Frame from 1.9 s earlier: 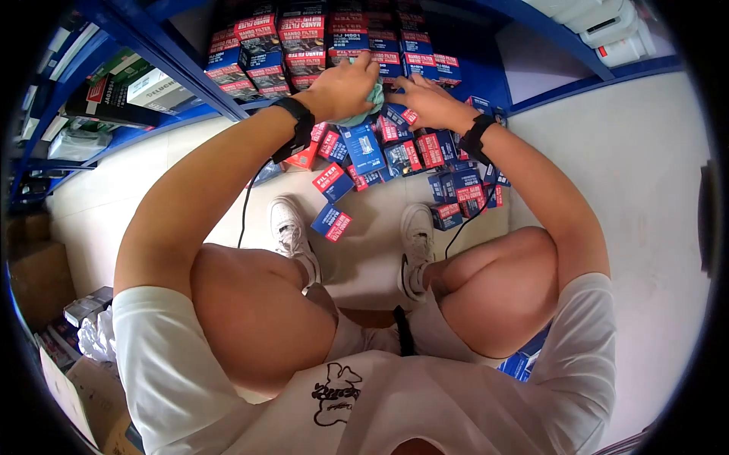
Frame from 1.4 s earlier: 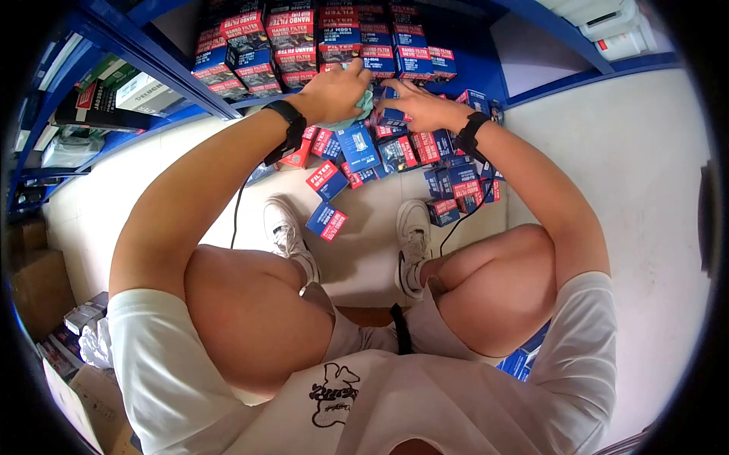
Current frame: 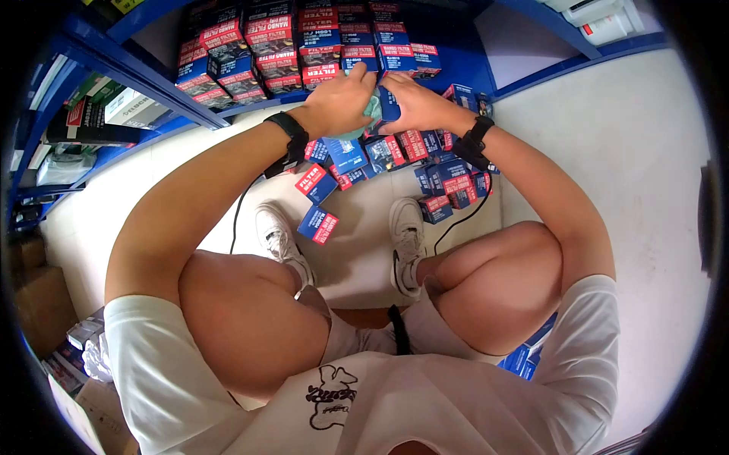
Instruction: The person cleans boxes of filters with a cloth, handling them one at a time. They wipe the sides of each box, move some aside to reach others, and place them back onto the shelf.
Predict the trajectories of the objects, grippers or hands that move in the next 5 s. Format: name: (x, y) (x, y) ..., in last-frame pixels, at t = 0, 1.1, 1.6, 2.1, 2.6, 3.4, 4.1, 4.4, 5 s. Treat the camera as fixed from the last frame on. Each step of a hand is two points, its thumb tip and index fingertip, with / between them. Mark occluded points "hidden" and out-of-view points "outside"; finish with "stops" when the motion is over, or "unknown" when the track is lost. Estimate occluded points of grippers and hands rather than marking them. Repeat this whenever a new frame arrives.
teal cleaning cloth: (369, 113) (378, 109) (375, 119) (347, 111) (341, 115) (347, 127) (349, 115) (332, 115) (349, 110)
blue and red filter box: (390, 100) (394, 95) (398, 87) (377, 102) (373, 105) (370, 115) (372, 99) (363, 78) (373, 92)
left hand: (364, 115)/(370, 79) (366, 112)/(381, 78) (363, 116)/(378, 86) (334, 110)/(345, 76) (327, 118)/(339, 85) (334, 129)/(351, 94) (339, 118)/(347, 82) (329, 115)/(328, 79) (344, 108)/(353, 74)
right hand: (382, 131)/(379, 83) (388, 119)/(384, 76) (389, 113)/(387, 69) (379, 124)/(369, 77) (396, 119)/(358, 106) (367, 133)/(359, 94) (367, 126)/(360, 79) (368, 100)/(369, 57) (368, 115)/(363, 70)

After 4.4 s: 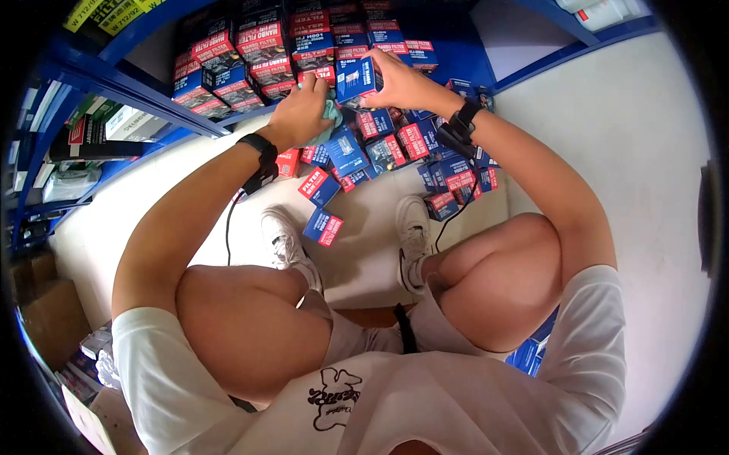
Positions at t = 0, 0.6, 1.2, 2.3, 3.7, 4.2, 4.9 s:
teal cleaning cloth: (329, 118) (345, 112) (343, 106) (337, 106) (335, 118) (286, 119) (250, 141)
blue and red filter box: (357, 80) (368, 93) (370, 93) (370, 84) (363, 82) (315, 96) (273, 97)
left hand: (327, 119)/(323, 83) (340, 111)/(347, 76) (338, 107)/(339, 71) (339, 105)/(340, 70) (336, 116)/(336, 82) (286, 119)/(278, 84) (252, 133)/(245, 100)
right hand: (363, 101)/(361, 58) (365, 117)/(356, 72) (367, 116)/(354, 70) (377, 105)/(370, 66) (367, 104)/(357, 60) (325, 122)/(306, 75) (289, 114)/(275, 70)

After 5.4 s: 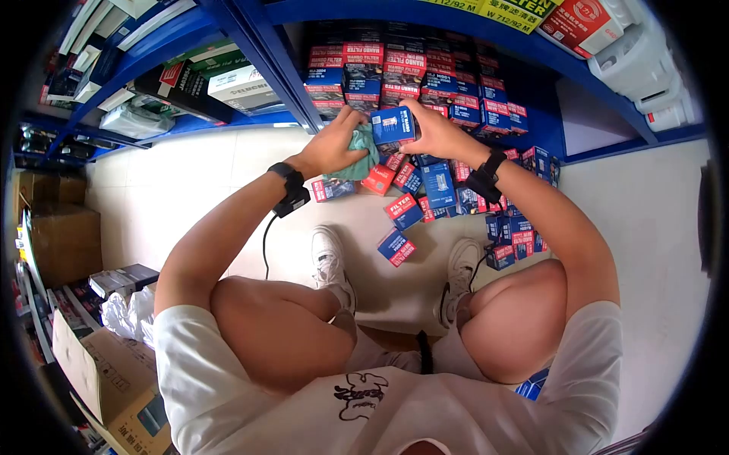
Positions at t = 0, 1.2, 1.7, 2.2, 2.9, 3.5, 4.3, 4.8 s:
teal cleaning cloth: (359, 156) (318, 141) (320, 142) (317, 130) (321, 124) stops
blue and red filter box: (393, 126) (335, 84) (323, 86) (317, 69) stops
left hand: (362, 151)/(365, 120) (316, 149)/(326, 108) (319, 151)/(325, 114) (319, 142)/(315, 100) (322, 134)/(313, 92) (325, 135)/(308, 88) (321, 130)/(290, 72) (322, 130)/(308, 87)
right hand: (403, 147)/(399, 108) (338, 103)/(331, 59) (342, 104)/(344, 54) (345, 98)/(347, 76) (349, 120)/(325, 102) (349, 101)/(351, 78) (336, 111)/(339, 69) (334, 118)/(321, 94)

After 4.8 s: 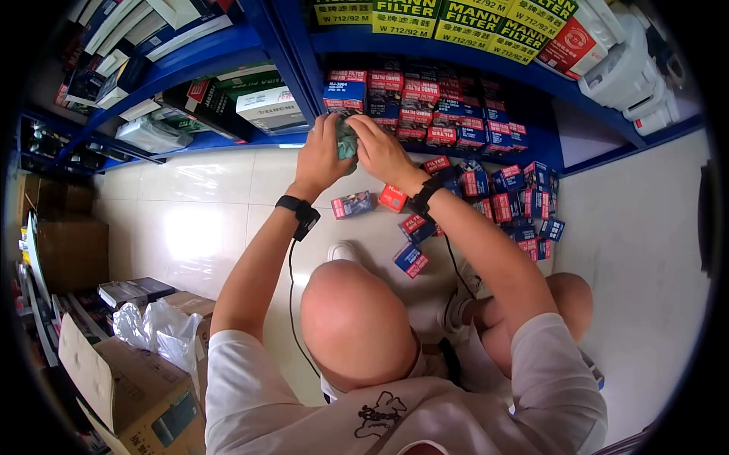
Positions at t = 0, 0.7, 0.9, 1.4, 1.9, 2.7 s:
teal cleaning cloth: (346, 142) (350, 141) (352, 140) (353, 135) (372, 152) (418, 174)
blue and red filter box: (345, 92) (347, 87) (348, 82) (350, 68) stops
left hand: (349, 150)/(337, 110) (350, 149)/(342, 101) (352, 147)/(344, 99) (355, 143)/(346, 94) (367, 165)/(372, 126) (413, 181)/(422, 149)
right hand: (361, 139)/(350, 118) (367, 133)/(348, 108) (365, 130)/(350, 104) (366, 128)/(350, 100) (403, 135)/(384, 121) (472, 168)/(469, 164)

